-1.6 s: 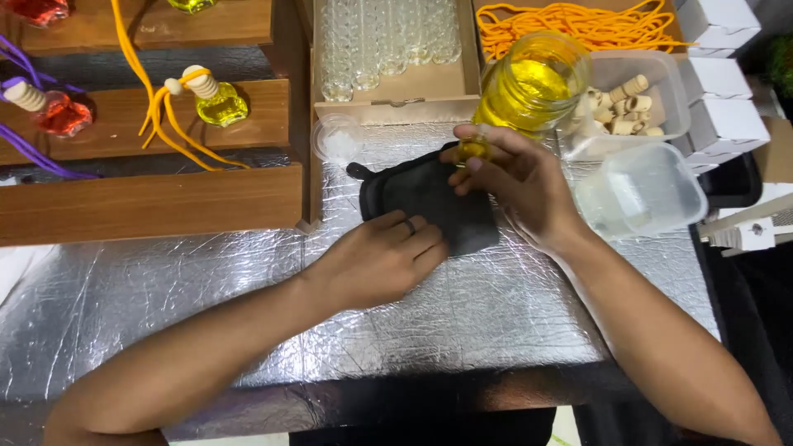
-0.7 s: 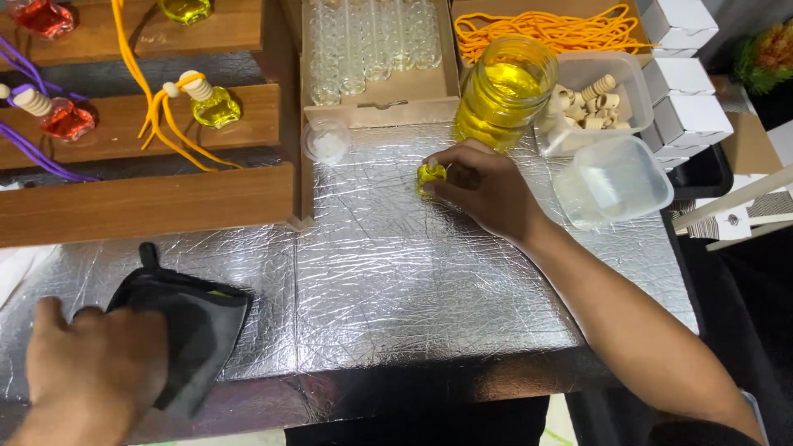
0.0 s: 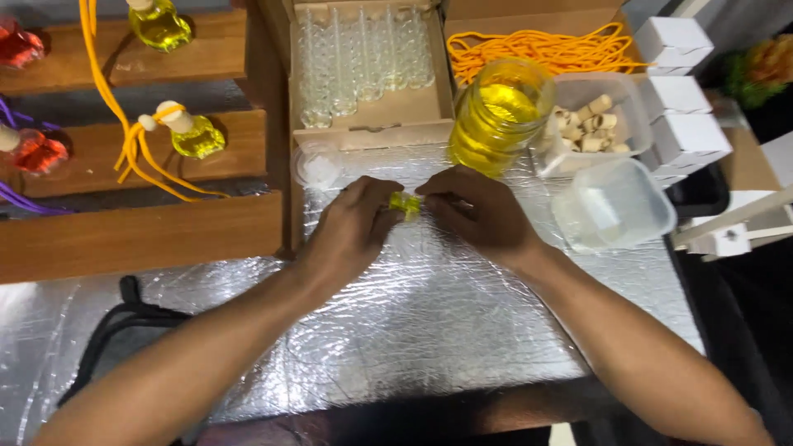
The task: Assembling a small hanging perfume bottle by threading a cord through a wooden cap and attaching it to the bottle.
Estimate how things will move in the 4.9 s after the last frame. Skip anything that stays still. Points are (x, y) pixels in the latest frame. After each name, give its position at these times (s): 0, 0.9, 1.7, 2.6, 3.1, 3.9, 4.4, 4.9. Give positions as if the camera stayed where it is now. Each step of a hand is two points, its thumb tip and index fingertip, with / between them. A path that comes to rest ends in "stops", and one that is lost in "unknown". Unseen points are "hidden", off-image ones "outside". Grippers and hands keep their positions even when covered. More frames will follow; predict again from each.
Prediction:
ribbed wooden cap: hidden hidden hidden (588, 117) (525, 184) (437, 280) stops
orange cord: hidden hidden hidden hidden hidden hidden (536, 21) (504, 137)
left hand: (399, 212)/(401, 192) (396, 213)/(400, 194) (399, 216)/(408, 203) (380, 224)/(403, 204) (434, 278)/(440, 259) (432, 290)/(445, 276) (431, 291)/(446, 278) (426, 289)/(441, 271)
right hand: (430, 203)/(421, 191) (427, 212)/(417, 187) (714, 84)/(708, 90) (591, 136)/(592, 104) (440, 287)/(433, 276) (542, 62)/(531, 57) (552, 18)/(553, 11) unknown

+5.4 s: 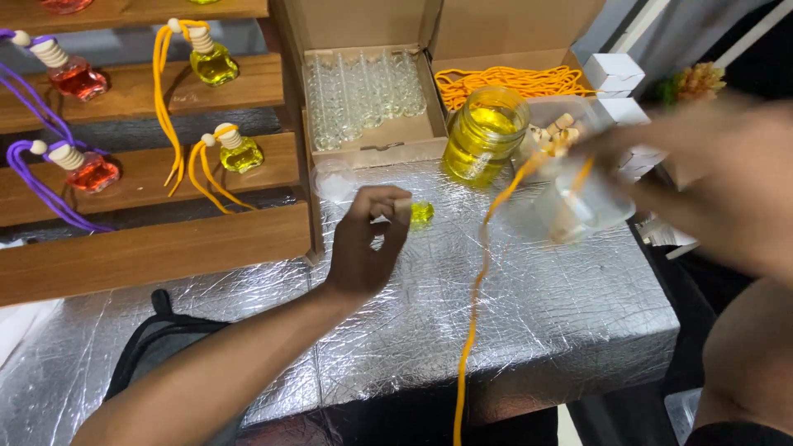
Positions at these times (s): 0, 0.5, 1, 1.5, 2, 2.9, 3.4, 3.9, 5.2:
ribbed wooden cap: (403, 204) (408, 201) (412, 201) (414, 209) (419, 216) (416, 210) (424, 214) stops
orange cord: (481, 266) (479, 264) (471, 248) (468, 249) (464, 254) (462, 253) (462, 252) (464, 251) (459, 259)
left hand: (406, 210)/(409, 194) (407, 210)/(414, 189) (403, 199)/(420, 185) (422, 211)/(430, 196) (421, 214)/(436, 201) (414, 210)/(424, 199) (423, 217)/(425, 203) (432, 224)/(425, 203) (431, 226)/(429, 205)
right hand: (614, 210)/(605, 199) (442, 215)/(424, 205) (458, 209)/(454, 195) (458, 212)/(455, 199) (452, 228)/(438, 205) (450, 213)/(449, 205) stops

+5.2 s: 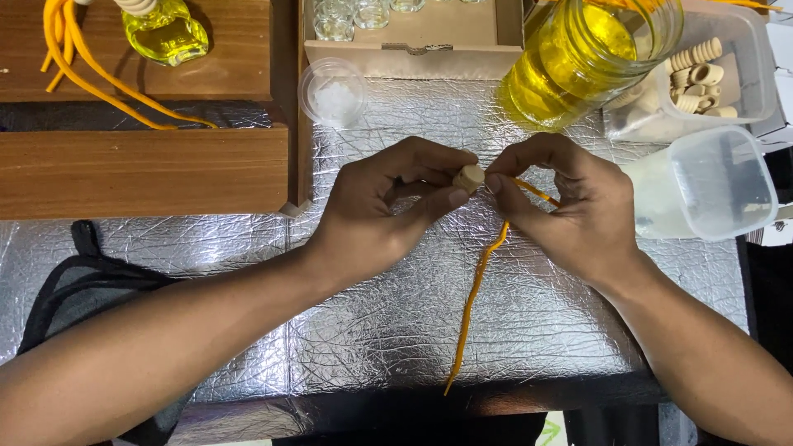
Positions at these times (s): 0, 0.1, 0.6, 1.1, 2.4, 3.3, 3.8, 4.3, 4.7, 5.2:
ribbed wooden cap: (470, 178) (472, 182) (474, 187) (474, 186) (475, 189) (484, 208) (486, 212) (483, 216) (482, 213) (473, 176)
orange cord: (496, 245) (495, 245) (491, 246) (484, 232) (480, 234) (470, 245) (475, 254) (475, 256) (473, 255) (468, 250)
left hand: (468, 202)/(471, 164) (469, 208)/(473, 168) (471, 212)/(475, 173) (471, 211)/(475, 172) (472, 216)/(477, 176) (476, 236)/(473, 206) (479, 237)/(479, 209) (482, 237)/(480, 214) (483, 238)/(479, 213) (463, 200)/(470, 163)
right hand: (495, 181)/(499, 169) (496, 186)/(498, 174) (496, 193)/(498, 176) (494, 181)/(496, 179) (493, 190)/(498, 182) (492, 196)/(473, 185) (498, 198)/(476, 200) (487, 202)/(472, 208) (491, 202)/(475, 205) (498, 179)/(493, 169)

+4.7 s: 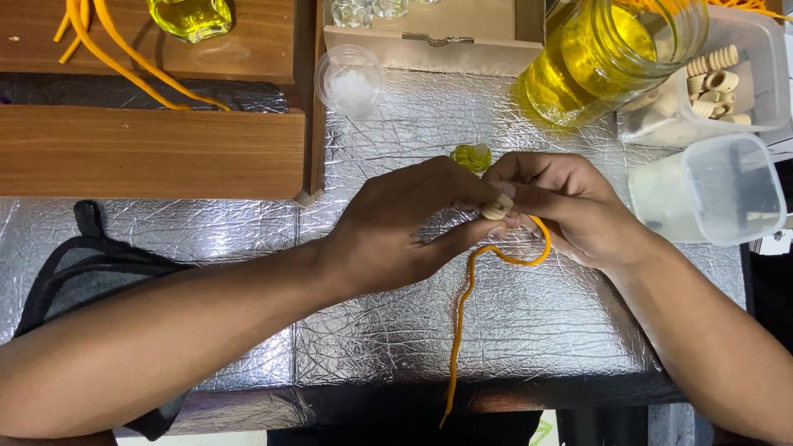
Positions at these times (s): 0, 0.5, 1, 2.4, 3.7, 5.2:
ribbed wooden cap: (497, 206) (491, 167) (492, 163) (493, 178) (524, 152) (519, 160)
orange cord: (483, 249) (478, 243) (483, 242) (475, 237) (503, 215) (505, 207)
left hand: (500, 230)/(497, 204) (480, 191)/(489, 153) (474, 178)/(477, 159) (469, 166)/(470, 157) (466, 182)/(503, 145) (485, 193)/(500, 151)
right hand: (504, 196)/(487, 199) (512, 173)/(508, 162) (510, 174)/(520, 157) (492, 203)/(497, 162) (518, 170)/(534, 135) (514, 176)/(526, 143)

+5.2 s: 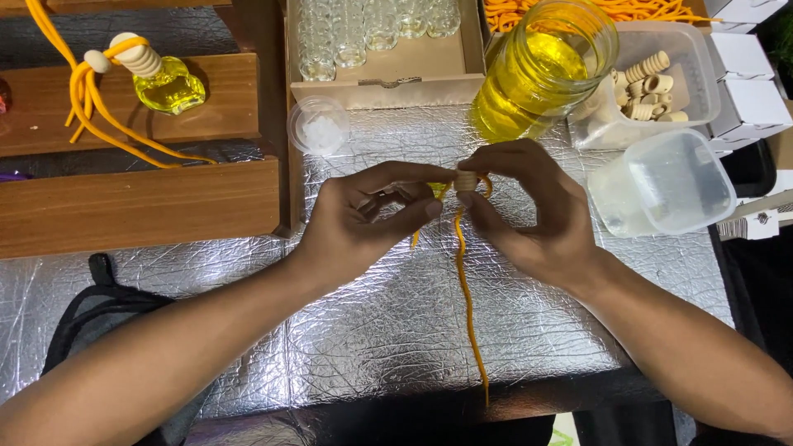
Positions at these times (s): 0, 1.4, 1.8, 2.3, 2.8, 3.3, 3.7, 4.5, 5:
ribbed wooden cap: (466, 181) (471, 174) (461, 180) (469, 172) (442, 203) (439, 216) (434, 207) (481, 167) (513, 143)
orange cord: (460, 223) (490, 216) (479, 190) (485, 178) (475, 205) (454, 248) (447, 241) (462, 217) (481, 216)
left hand: (439, 213)/(448, 175) (437, 215)/(452, 172) (440, 210)/(438, 173) (444, 221)/(452, 165) (431, 207)/(427, 196) (432, 218)/(418, 213) (435, 225)/(414, 216) (464, 257)/(466, 224) (466, 291)/(449, 277)
right hand: (464, 195)/(469, 166) (468, 186)/(475, 158) (462, 195)/(466, 167) (467, 184)/(475, 154) (444, 224)/(449, 193) (443, 240)/(447, 206) (446, 226)/(445, 204) (488, 170)/(490, 152) (522, 149)/(523, 132)

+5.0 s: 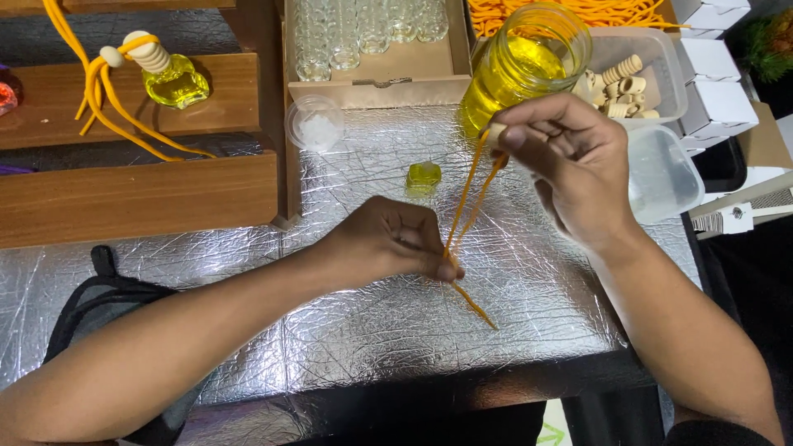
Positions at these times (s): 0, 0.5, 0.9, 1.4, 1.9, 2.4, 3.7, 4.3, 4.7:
ribbed wooden cap: (496, 136) (460, 171) (444, 187) (451, 178) (429, 224) (436, 209) (487, 147) (488, 150) (466, 167)
orange cord: (467, 204) (445, 176) (435, 190) (437, 178) (417, 230) (452, 232) (469, 218) (470, 225) (444, 197)
left hand: (454, 274)/(439, 262) (428, 211)/(428, 231) (432, 196)/(435, 181) (421, 192)/(438, 164) (428, 200)/(429, 194) (433, 206)/(434, 193) (460, 280)/(467, 291) (459, 314)/(460, 317) (437, 205)/(448, 200)
right hand: (504, 141)/(504, 126) (468, 178)/(466, 166) (452, 193)/(441, 173) (458, 186)/(451, 168) (436, 227)/(433, 210) (444, 208)/(447, 196) (494, 138)/(499, 131) (492, 141)/(486, 130) (474, 165)/(465, 152)

